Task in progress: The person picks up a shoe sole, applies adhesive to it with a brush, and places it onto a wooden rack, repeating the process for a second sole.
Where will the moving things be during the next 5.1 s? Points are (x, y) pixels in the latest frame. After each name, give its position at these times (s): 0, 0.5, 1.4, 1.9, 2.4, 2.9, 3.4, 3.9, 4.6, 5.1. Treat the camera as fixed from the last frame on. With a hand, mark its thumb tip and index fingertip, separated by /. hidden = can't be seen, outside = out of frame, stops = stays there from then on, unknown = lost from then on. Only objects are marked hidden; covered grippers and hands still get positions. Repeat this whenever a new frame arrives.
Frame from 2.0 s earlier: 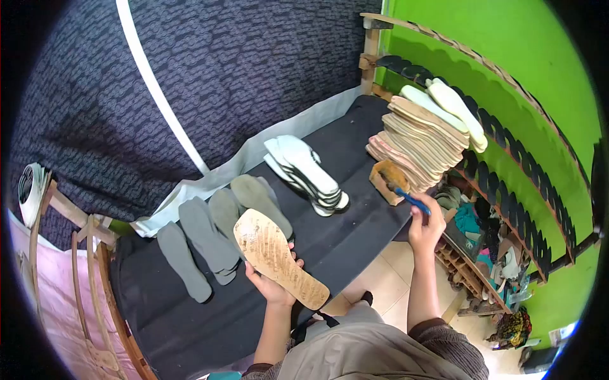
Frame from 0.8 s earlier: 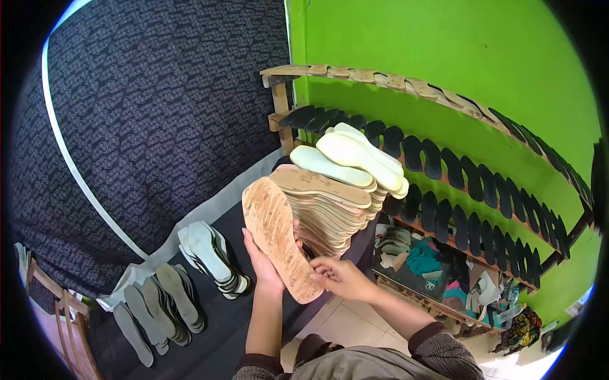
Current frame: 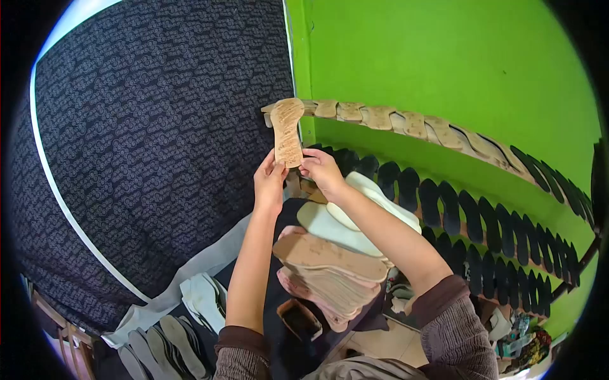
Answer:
tan shoe sole: (287, 132) (292, 116) (286, 108) (282, 105) stops
grey and tan shoe sole: (130, 364) (130, 364) (130, 364) (130, 364) (130, 364) (130, 364) (130, 364) (137, 372) outside outside
left hand: (282, 160)/(280, 147) (290, 130)/(291, 124) (292, 112)/(284, 113) (280, 125)/(275, 129) (258, 250)/(252, 248) outside outside outside outside outside
right hand: (302, 161)/(299, 153) (305, 129)/(302, 126) (295, 134)/(293, 135) (294, 141)/(294, 143) (273, 228)/(276, 220) outside outside outside outside outside

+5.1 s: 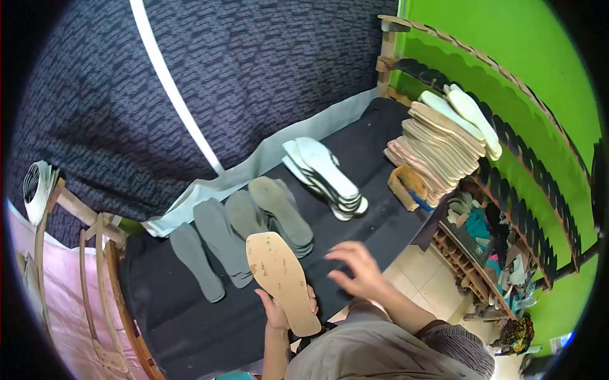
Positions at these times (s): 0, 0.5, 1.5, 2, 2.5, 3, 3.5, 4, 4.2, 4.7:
grey and tan shoe sole: (284, 282) (350, 239) (367, 232) (360, 240) (354, 241) (344, 247) (343, 248) (340, 252) (337, 253) (323, 260)
blue-handled brush: (418, 199) (417, 203) (393, 208) (388, 225) (383, 230) (382, 243) (386, 248) (382, 235) (385, 228) (383, 240)
left hand: (250, 289)/(303, 279) (326, 242)/(369, 229) (359, 239)/(383, 225) (349, 253)/(371, 234) (344, 255)/(365, 234) (330, 265)/(352, 239) (333, 264)/(351, 236) (332, 268)/(353, 236) (327, 273)/(349, 237) (318, 279)/(331, 238)
right hand: (329, 275)/(329, 257) (418, 217)/(422, 200) (413, 219)/(416, 209) (415, 241)/(414, 227) (409, 242)/(410, 230) (406, 242)/(405, 235) (414, 251)/(411, 247) (404, 240)/(402, 234) (407, 230)/(404, 223) (403, 245)/(403, 236)

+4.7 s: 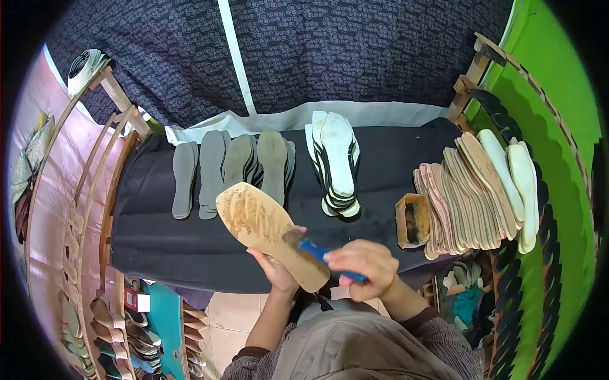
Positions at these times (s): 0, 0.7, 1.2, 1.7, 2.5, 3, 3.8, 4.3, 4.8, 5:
grey and tan shoe sole: (271, 237) (259, 239) (256, 240) (248, 242) (257, 242) (264, 239) stops
blue-handled brush: (322, 255) (315, 277) (320, 280) (331, 269) (316, 280) (299, 274) (297, 275) (315, 278) (315, 285) (319, 286)
left hand: (244, 248)/(288, 220) (233, 257)/(263, 222) (228, 258)/(256, 221) (220, 258)/(243, 222) (228, 258)/(256, 223) (237, 252)/(288, 230) (245, 248)/(282, 225) stops
right hand: (332, 275)/(332, 265) (328, 296)/(324, 289) (335, 295)/(332, 286) (342, 286)/(344, 275) (331, 297)/(327, 286) (316, 305)/(314, 294) (317, 304)/(315, 290) (332, 299)/(329, 289) (333, 304)/(331, 290) (336, 310)/(333, 293)

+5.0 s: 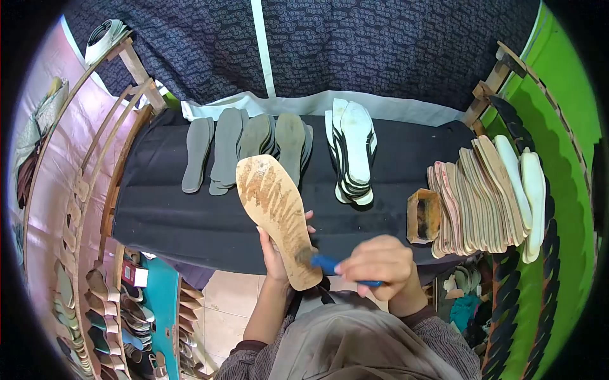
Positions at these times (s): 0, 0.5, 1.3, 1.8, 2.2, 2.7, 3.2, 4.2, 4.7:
grey and tan shoe sole: (279, 220) (291, 219) (297, 222) (289, 222) (292, 222) (285, 216) (310, 215) (225, 230) (132, 218)
blue-handled brush: (334, 267) (323, 243) (316, 254) (319, 262) (343, 238) (337, 268) (451, 223) (420, 234) (420, 234)
left hand: (253, 225)/(292, 206) (266, 228)/(305, 212) (274, 233)/(306, 216) (263, 230)/(302, 213) (264, 230)/(307, 217) (261, 221)/(299, 205) (287, 213)/(325, 202) (206, 246)/(232, 211) (127, 245)/(128, 232)
right hand: (349, 292)/(347, 275) (344, 277)/(341, 255) (329, 279)/(327, 266) (335, 282)/(331, 271) (355, 267)/(357, 248) (352, 286)/(350, 275) (462, 230)/(464, 226) (268, 280)/(270, 227) (159, 250)/(153, 213)

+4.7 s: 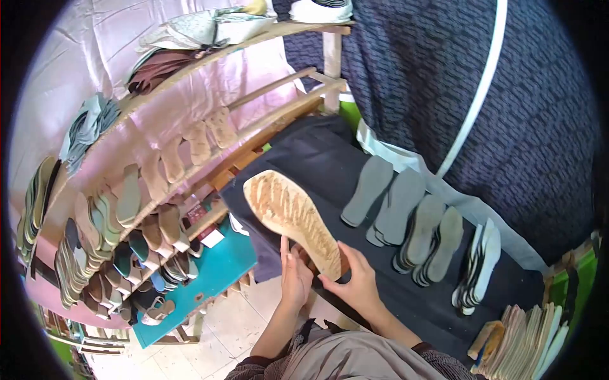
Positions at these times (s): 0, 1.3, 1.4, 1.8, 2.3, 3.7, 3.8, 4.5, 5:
grey and tan shoe sole: (296, 220) (243, 109) (243, 109) (244, 116) stops
grey and tan shoe sole with black marks: (367, 190) (367, 190) (367, 190) (367, 190) (367, 190) (451, 294) (453, 296) (448, 302) (446, 298)
blue-handled brush: (482, 352) (482, 352) (482, 352) (482, 352) (482, 352) (487, 349) (487, 348) (491, 326) (471, 315)
left hand: (287, 252)/(281, 230) (210, 199)/(221, 199) (211, 199)/(222, 199) (240, 190)/(247, 194) (358, 224)/(357, 225) (447, 302)/(458, 321) (447, 304)/(461, 317) (441, 309)/(451, 324) (436, 311)/(442, 305)
right hand: (323, 277)/(342, 243) (239, 128)/(254, 117) (239, 128)/(255, 116) (266, 153)/(271, 144) (389, 263)/(391, 259) (476, 359)/(489, 349) (477, 357)/(490, 348) (482, 337)/(492, 330) (463, 332)/(471, 325)

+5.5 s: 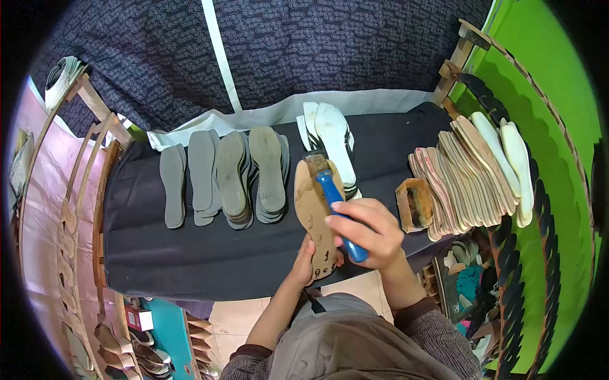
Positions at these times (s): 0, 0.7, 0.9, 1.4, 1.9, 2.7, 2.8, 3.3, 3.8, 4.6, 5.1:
grey and tan shoe sole with black marks: (317, 217) (323, 216) (320, 214) (316, 215) (314, 214) (300, 211) (301, 212) (290, 209) (278, 212) stops
blue-handled brush: (334, 201) (334, 208) (315, 232) (328, 223) (346, 218) (333, 247) (340, 231) (330, 258) (323, 260) (326, 262) (329, 268)
left hand: (309, 238)/(324, 222) (312, 238)/(322, 221) (312, 239)/(319, 220) (308, 235)/(316, 218) (307, 236)/(317, 218) (293, 232)/(305, 217) (292, 232)/(301, 216) (290, 231)/(300, 210) (277, 232)/(303, 214) (274, 234)/(300, 217) (272, 232)/(300, 218)
right hand: (334, 232)/(332, 219) (341, 229)/(339, 219) (324, 253)/(323, 242) (334, 240)/(332, 229) (348, 231)/(346, 222) (336, 258)/(333, 250) (337, 252)/(335, 242) (332, 269)/(326, 260) (325, 273)/(319, 262) (330, 277)/(327, 268) (338, 277)/(333, 268)

